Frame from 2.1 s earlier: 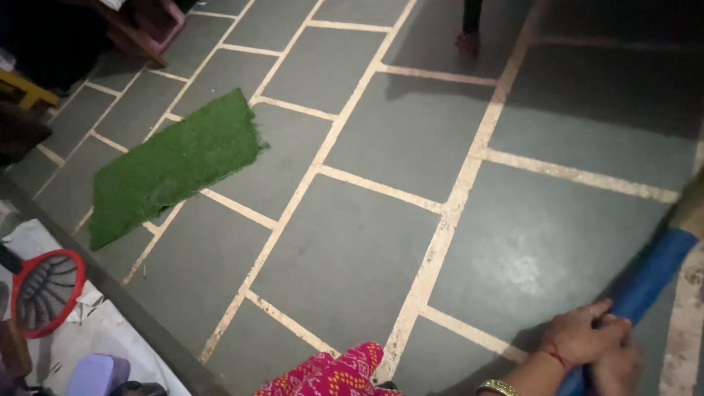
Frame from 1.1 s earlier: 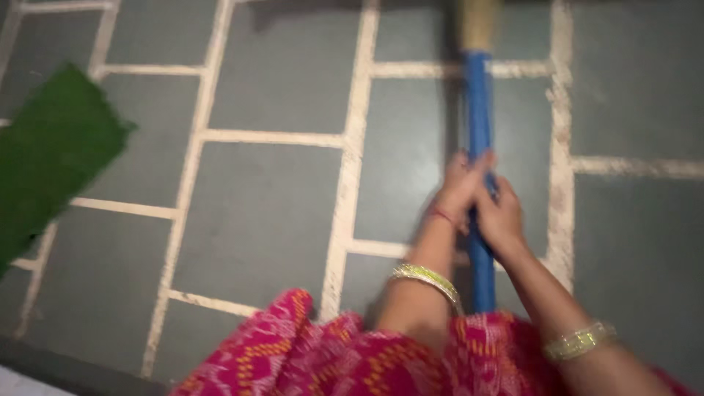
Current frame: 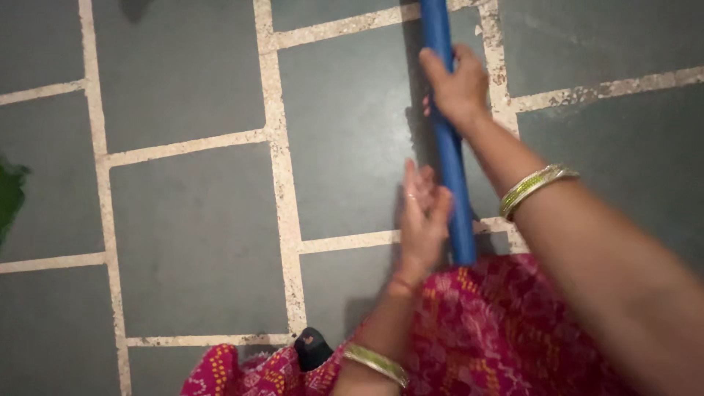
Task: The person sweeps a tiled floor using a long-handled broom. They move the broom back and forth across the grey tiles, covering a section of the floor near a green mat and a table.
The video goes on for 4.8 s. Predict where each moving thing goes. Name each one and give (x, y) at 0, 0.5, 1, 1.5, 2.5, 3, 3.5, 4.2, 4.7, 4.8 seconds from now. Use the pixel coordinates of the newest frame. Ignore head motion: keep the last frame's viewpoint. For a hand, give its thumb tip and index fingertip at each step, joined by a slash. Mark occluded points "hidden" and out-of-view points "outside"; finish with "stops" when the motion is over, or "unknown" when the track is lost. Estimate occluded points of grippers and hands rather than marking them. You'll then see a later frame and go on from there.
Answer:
grass broom with blue handle: (437, 38) (414, 75) (362, 118) (418, 120) (366, 95) (401, 86) (481, 72) (508, 77) (353, 133) (390, 126)
left hand: (441, 185)/(405, 156) (425, 113)/(408, 79) (388, 157)/(362, 137) (420, 180)/(403, 152) (400, 133)/(364, 108) (421, 146)/(394, 115) (443, 159)/(428, 144) (459, 176)/(455, 156) (375, 199)/(381, 186) (393, 196)/(398, 186)
right hand: (424, 56)/(440, 55) (421, 140)/(418, 135) (392, 188)/(400, 172) (405, 213)/(419, 196) (401, 163)/(404, 146) (400, 182)/(422, 152) (451, 145)/(459, 144) (475, 148)/(470, 151) (389, 202)/(393, 196) (406, 198)/(409, 196)

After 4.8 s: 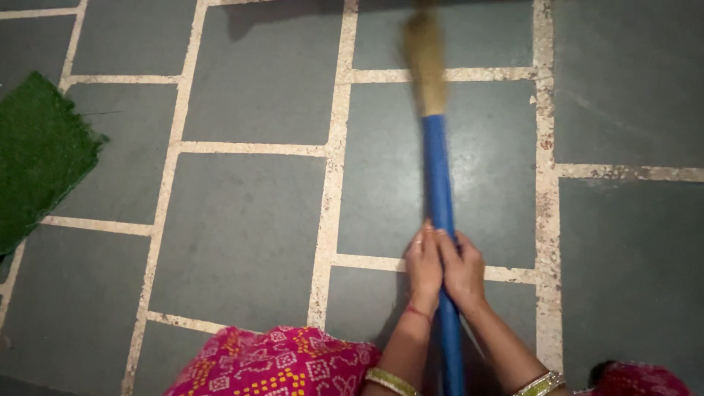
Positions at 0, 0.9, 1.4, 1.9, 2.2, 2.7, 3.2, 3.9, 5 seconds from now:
grass broom with blue handle: (438, 165) (494, 150) (419, 151) (416, 135) (468, 153) (393, 169) (466, 138) (485, 123) (445, 168)
left hand: (428, 228)/(433, 221) (465, 199)/(462, 185) (437, 204)/(425, 189) (423, 201)/(419, 186) (444, 212)/(446, 202) (431, 222)/(421, 208) (455, 197)/(449, 182) (469, 170)/(456, 158) (450, 208)/(437, 189)
right hand: (442, 232)/(443, 232) (481, 206)/(474, 212) (445, 208)/(440, 213) (436, 205)/(437, 201) (460, 215)/(452, 225) (442, 224)/(445, 213) (462, 206)/(468, 201) (468, 181)/(470, 183) (451, 215)/(452, 208)

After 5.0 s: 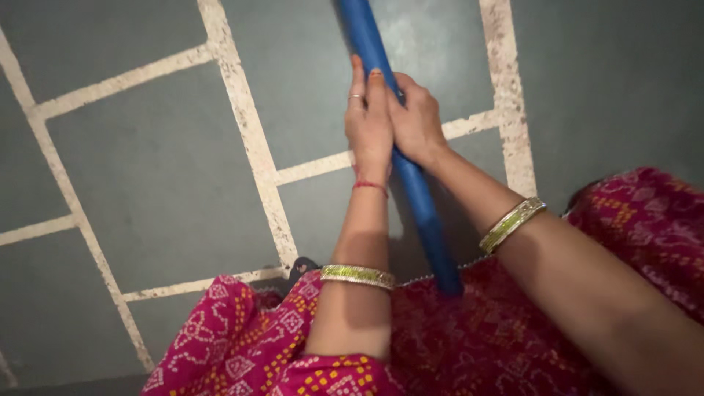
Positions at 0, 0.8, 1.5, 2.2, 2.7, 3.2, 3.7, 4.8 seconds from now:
grass broom with blue handle: (359, 22) (375, 34) (309, 51) (336, 39) outside (363, 18) (409, 5) (379, 59)
left hand: (380, 74)/(361, 57) (382, 97)/(372, 79) (355, 124)/(339, 110) (567, 283)/(544, 276) (566, 236)/(554, 228) (509, 139)/(514, 133) (406, 112)/(396, 94) (388, 137)/(382, 119)
right hand: (383, 83)/(386, 74) (389, 107)/(395, 98) (359, 129)/(365, 114) (392, 102)/(398, 80) (475, 18)/outside (418, 97)/(430, 83) (411, 114)/(416, 107) (403, 150)/(412, 137)

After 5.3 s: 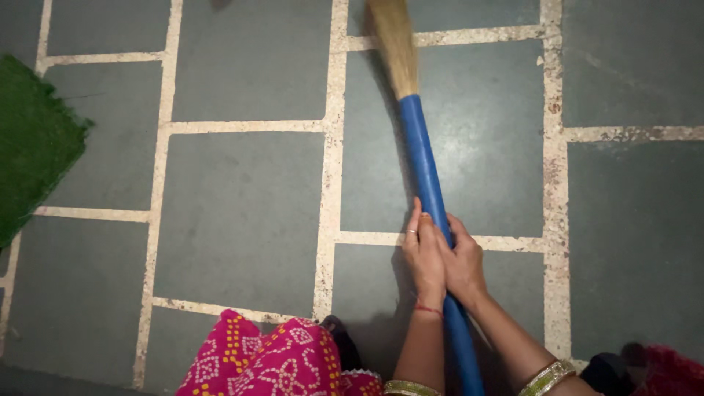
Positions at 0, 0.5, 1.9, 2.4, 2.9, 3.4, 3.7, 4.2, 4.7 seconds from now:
grass broom with blue handle: (420, 148) (460, 148) (441, 130) (492, 116) (498, 141) (466, 138) (507, 139) (524, 142) (434, 136)
left hand: (427, 216)/(422, 201) (443, 215)/(440, 201) (449, 188)/(436, 173) (470, 168)/(465, 158) (470, 190)/(466, 178) (457, 190)/(450, 178) (473, 193)/(470, 182) (483, 194)/(478, 186) (440, 191)/(434, 184)
right hand: (440, 232)/(447, 218) (452, 234)/(462, 223) (455, 206)/(463, 199) (475, 188)/(486, 189) (472, 208)/(484, 209) (463, 212)/(475, 206) (474, 209)/(487, 209) (480, 211)/(493, 212) (449, 206)/(460, 197)

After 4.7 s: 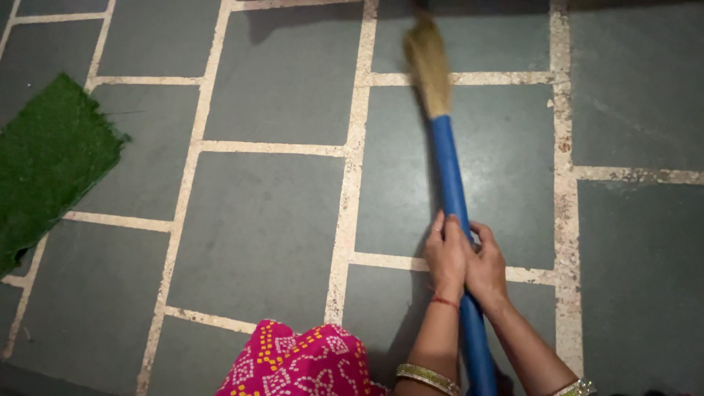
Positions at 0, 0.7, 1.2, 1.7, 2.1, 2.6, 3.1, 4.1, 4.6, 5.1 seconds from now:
grass broom with blue handle: (448, 165) (411, 185) (453, 179) (507, 189) (418, 207) (545, 204) (424, 196) (493, 181) (436, 171) (422, 220)
left hand: (453, 217)/(446, 211) (435, 240)/(425, 225) (450, 241)/(444, 228) (474, 246)/(474, 231) (417, 269)/(406, 251) (497, 252)/(491, 243) (443, 248)/(426, 233) (470, 234)/(455, 221) (469, 185)/(425, 176) (481, 241)/(430, 230)
right hand: (461, 233)/(471, 224) (446, 254)/(454, 239) (457, 255)/(470, 243) (474, 261)/(478, 265) (431, 275)/(437, 273) (495, 258)/(491, 263) (446, 268)/(448, 261) (459, 251)/(467, 251) (484, 218)/(475, 234) (512, 255)/(512, 267)

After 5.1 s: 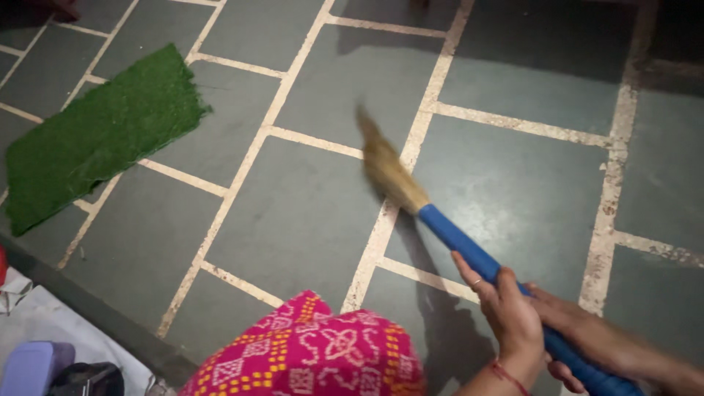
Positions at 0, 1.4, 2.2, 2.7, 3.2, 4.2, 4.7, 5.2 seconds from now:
grass broom with blue handle: (456, 240) (429, 185) (460, 192) (494, 185) (525, 183) (449, 194) (531, 190) (528, 209)
left hand: (510, 270)/(461, 250) (447, 202)/(421, 184) (482, 239)/(453, 211) (479, 240)/(483, 226) (522, 237)/(504, 223) (490, 249)/(464, 238) (536, 253)/(521, 239) (500, 263)/(488, 249)
right hand: (535, 292)/(532, 305) (453, 233)/(447, 258) (477, 256)/(475, 261) (490, 235)/(508, 216) (526, 241)/(539, 226) (476, 247)/(475, 247) (525, 246)/(517, 253) (495, 255)/(481, 259)

